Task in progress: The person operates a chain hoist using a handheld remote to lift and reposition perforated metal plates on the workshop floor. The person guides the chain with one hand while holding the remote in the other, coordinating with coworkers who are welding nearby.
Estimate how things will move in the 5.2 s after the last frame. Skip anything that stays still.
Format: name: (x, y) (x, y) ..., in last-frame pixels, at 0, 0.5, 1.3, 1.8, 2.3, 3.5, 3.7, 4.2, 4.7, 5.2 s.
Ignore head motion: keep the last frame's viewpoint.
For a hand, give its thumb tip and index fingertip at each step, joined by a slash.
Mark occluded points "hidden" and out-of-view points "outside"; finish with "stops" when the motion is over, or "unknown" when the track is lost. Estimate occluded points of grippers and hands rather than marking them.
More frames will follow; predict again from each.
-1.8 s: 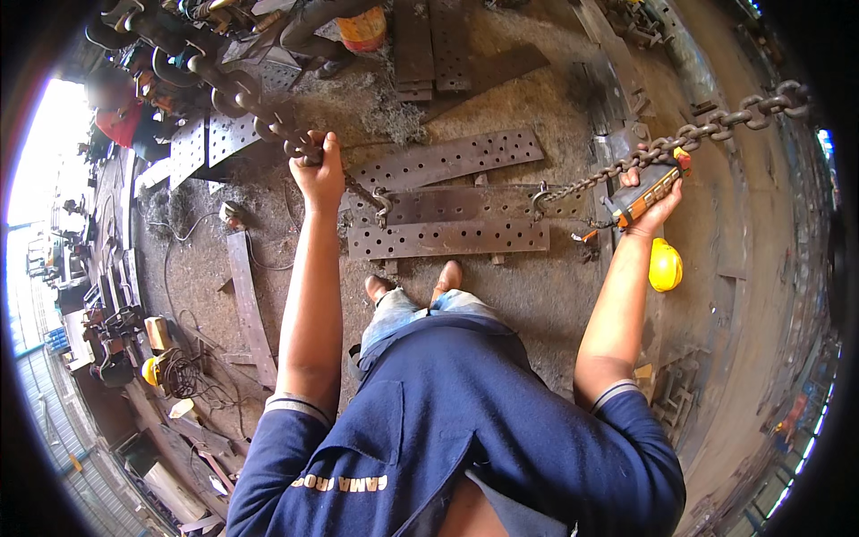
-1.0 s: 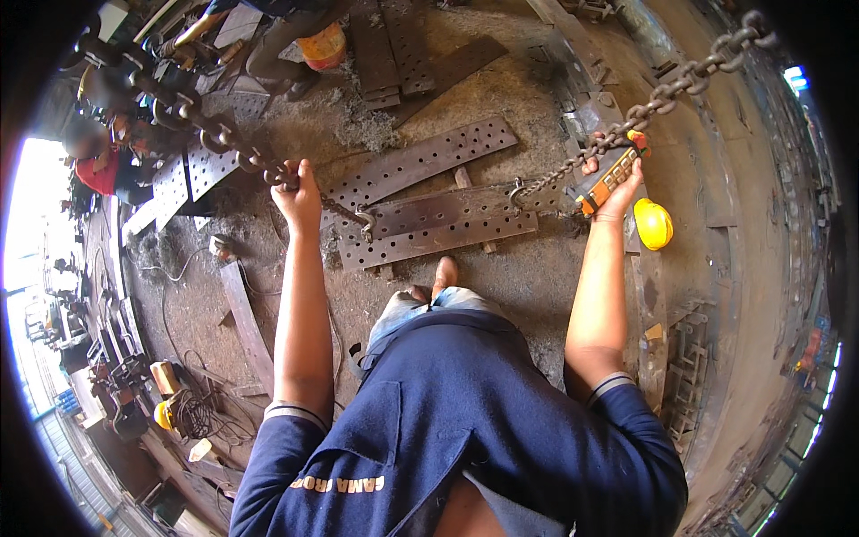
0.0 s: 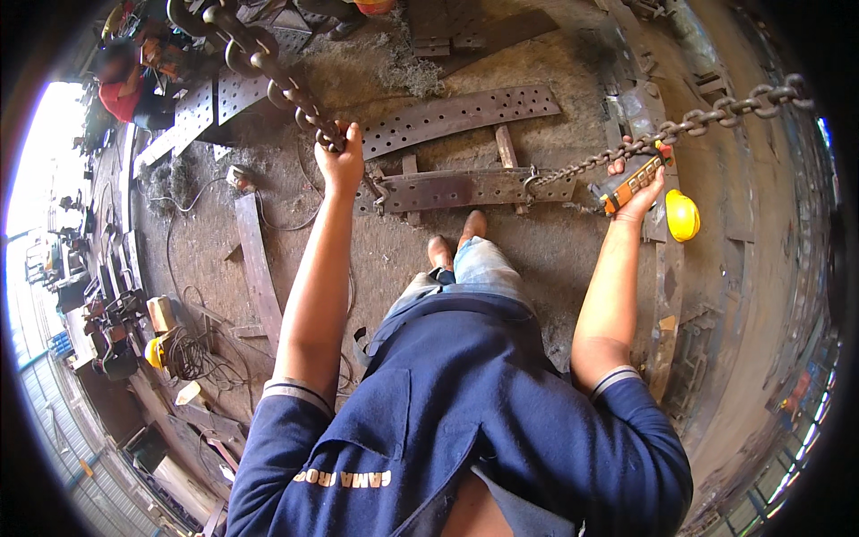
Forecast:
orange handheld hoist remote: (634, 184) (623, 192) (620, 182) (620, 164) (609, 163) (657, 246) (688, 252) (664, 128) (592, 95) (598, 117)
steel lifting chain with hook: (306, 113) (301, 135) (310, 113) (324, 117) (324, 118) (377, 80) (390, 75) stops
steel lifting chain with hook: (667, 133) (658, 146) (653, 138) (643, 126) (643, 127) (394, 57) (492, 56) (521, 196) stops
narrow rusty perforated metal plate: (460, 189) (459, 190) (468, 184) stops
left hand: (356, 128)/(352, 135) (352, 141)/(351, 153) (364, 125)/(363, 134) (383, 136)/(386, 149) (401, 135)/(398, 152) (461, 170)/(458, 178) (608, 180)/(599, 175) (678, 149)/(663, 132) (609, 94)/(595, 100) (608, 108)/(606, 118)
right hand: (663, 168)/(640, 144) (655, 176)/(628, 152) (647, 164)/(626, 145) (645, 150)/(622, 133) (636, 144)/(613, 131) (670, 230)/(657, 225) (699, 237)/(687, 231) (672, 129)/(664, 124) (617, 60)/(614, 68) (566, 93)/(570, 98)

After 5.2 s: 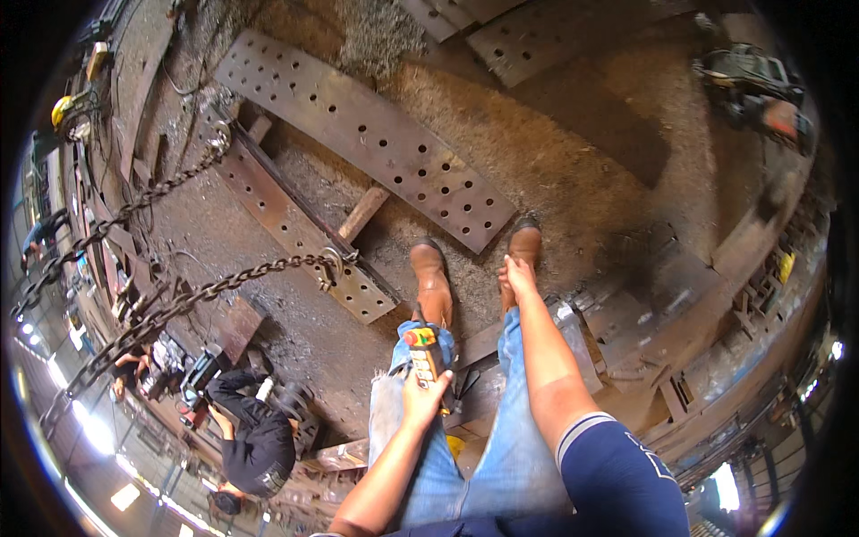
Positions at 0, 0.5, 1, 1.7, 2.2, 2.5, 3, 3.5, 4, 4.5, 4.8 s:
orange handheld hoist remote: (425, 360) (450, 302) (435, 301) (399, 330) (348, 353) (344, 327) (375, 333) (387, 325) (382, 330) (376, 331) (381, 186)
wide curved perforated metal plate: (365, 130) (365, 130) (366, 132) (350, 133) (324, 174) (336, 171) (351, 177) (366, 171) (362, 166) (321, 142) (321, 142)
left hand: (449, 375)/(437, 370) (490, 366)/(480, 364) (484, 358)/(474, 359) (460, 339)/(454, 341) (383, 380)/(383, 379) (392, 364)/(389, 365) (408, 332)/(419, 330) (420, 324)/(429, 320) (415, 334)/(422, 330) (430, 337)/(425, 336) (418, 221)/(406, 210)
right hand: (505, 255)/(504, 261) (508, 223)/(504, 238) (504, 215)/(499, 226) (518, 235)/(515, 243) (430, 301)/(426, 307) (435, 284)/(436, 289) (440, 277)/(441, 286) (445, 263)/(442, 271) (440, 270)/(450, 278) (417, 172)/(435, 165) (383, 115)/(394, 107)

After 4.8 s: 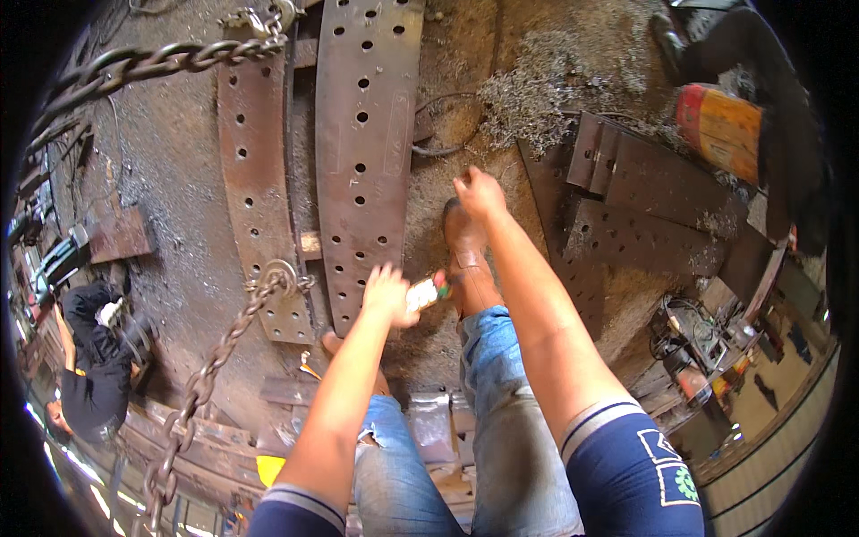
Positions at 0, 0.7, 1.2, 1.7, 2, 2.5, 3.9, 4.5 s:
orange handheld hoist remote: (424, 293) (440, 201) (438, 202) (443, 202) (445, 250) (404, 272) (627, 180) (627, 180)
dark wooden support block: (306, 54) (306, 54) (306, 54) (306, 54) (306, 54) (306, 54) (420, 131) (427, 84)
dark cable loop: (443, 125) (444, 125) (448, 125) (494, 96) (484, 60) stops
left hand: (411, 317)/(400, 290) (422, 224)/(413, 202) (420, 223)/(414, 208) (426, 224)/(420, 206) (442, 280)/(423, 268) (426, 280)/(403, 277) (375, 198)/(385, 191) (374, 207)/(382, 199)
right hand: (454, 180)/(466, 178) (448, 173)/(445, 148) (461, 167)/(464, 162) (557, 183)/(560, 153) (470, 219)/(475, 204) (414, 197)/(431, 201) (419, 155)/(426, 109) (446, 111)/(436, 68)

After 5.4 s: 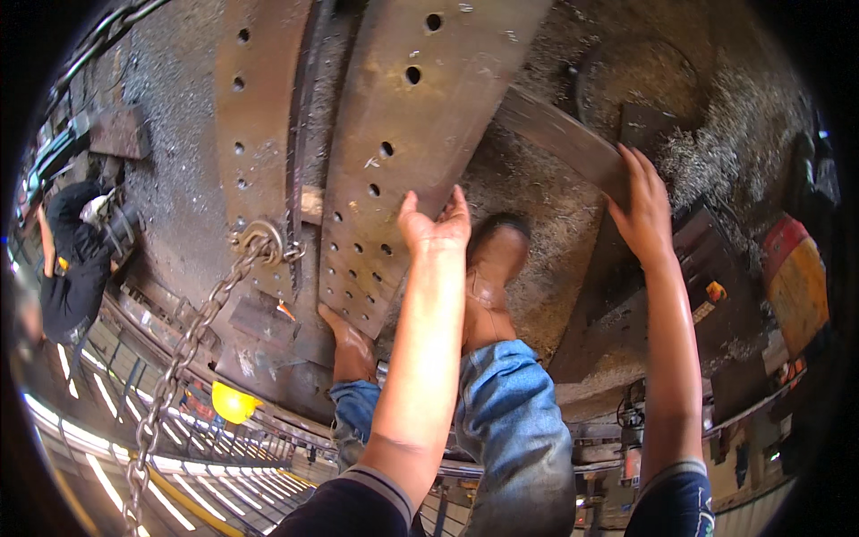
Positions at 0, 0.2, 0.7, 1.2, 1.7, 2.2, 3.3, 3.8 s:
wide curved perforated metal plate: (413, 101) (416, 96) (416, 94) (411, 104) (405, 128) (408, 121) (390, 164) (410, 88)
dark wooden support block: (557, 134) (523, 92) (520, 97) (525, 95) (490, 158) (495, 147) (489, 153) (489, 153)
left hand: (406, 191)/(423, 182) (402, 193)/(420, 185) (405, 196)/(420, 185) (407, 192)/(423, 180) (415, 187)/(427, 174) (419, 183)/(430, 167) (352, 308)/(352, 309) (247, 424)/(248, 415)
right hand: (613, 198)/(624, 148) (548, 126)/(557, 80) (549, 122)/(556, 75) (561, 126)/(567, 82) (522, 185)/(530, 146) (523, 175)/(539, 145) (452, 222)/(471, 225) (496, 368)/(511, 357)

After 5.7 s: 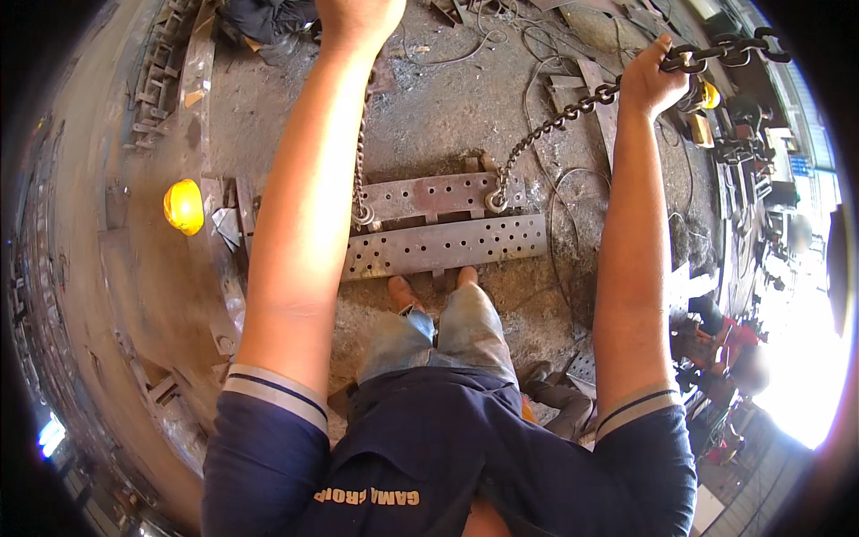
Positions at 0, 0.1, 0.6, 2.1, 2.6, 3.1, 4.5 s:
steel lifting chain with hook: (604, 94) (596, 85) (587, 95) (567, 133) (594, 161) (615, 184) (479, 176)
steel lifting chain with hook: (362, 121) (383, 106) (432, 75) (367, 117) (347, 161) (326, 214) (411, 160)
narrow rusty perforated metal plate: (429, 195) (429, 195) (429, 189) (431, 190) (418, 195) (406, 200) (430, 201)
left hand: outside outside outside outside/(250, 9) unknown
right hand: (662, 38)/(651, 54) (653, 26)/(647, 42) (665, 26)/(655, 42) (643, 61)/(637, 54) unknown

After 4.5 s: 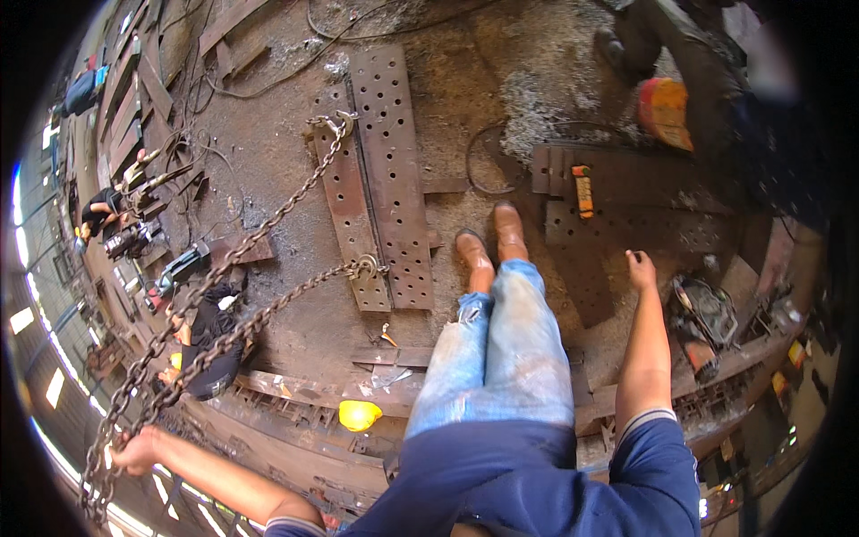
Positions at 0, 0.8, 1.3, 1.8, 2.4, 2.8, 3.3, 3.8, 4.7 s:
orange handheld hoist remote: (584, 192) (577, 189) (533, 196) (510, 224) (472, 260) (469, 256) (479, 260) (500, 263) (515, 284)
steel lifting chain with hook: (235, 255) (259, 266) (271, 271) (296, 235) (296, 235) (296, 235) (296, 235) (296, 235) (241, 172)
steel lifting chain with hook: (228, 340) (249, 354) (262, 362) (297, 354) (329, 328) (348, 333) (403, 353) (377, 305) (308, 275)
right hand: (628, 250)/(634, 253) (570, 184)/(585, 178) (535, 174)/(532, 174) (511, 207)/(515, 202) (473, 250)/(482, 240) (469, 246)/(478, 237) (479, 250)/(489, 240) (501, 249)/(512, 244) (517, 271)/(524, 267)

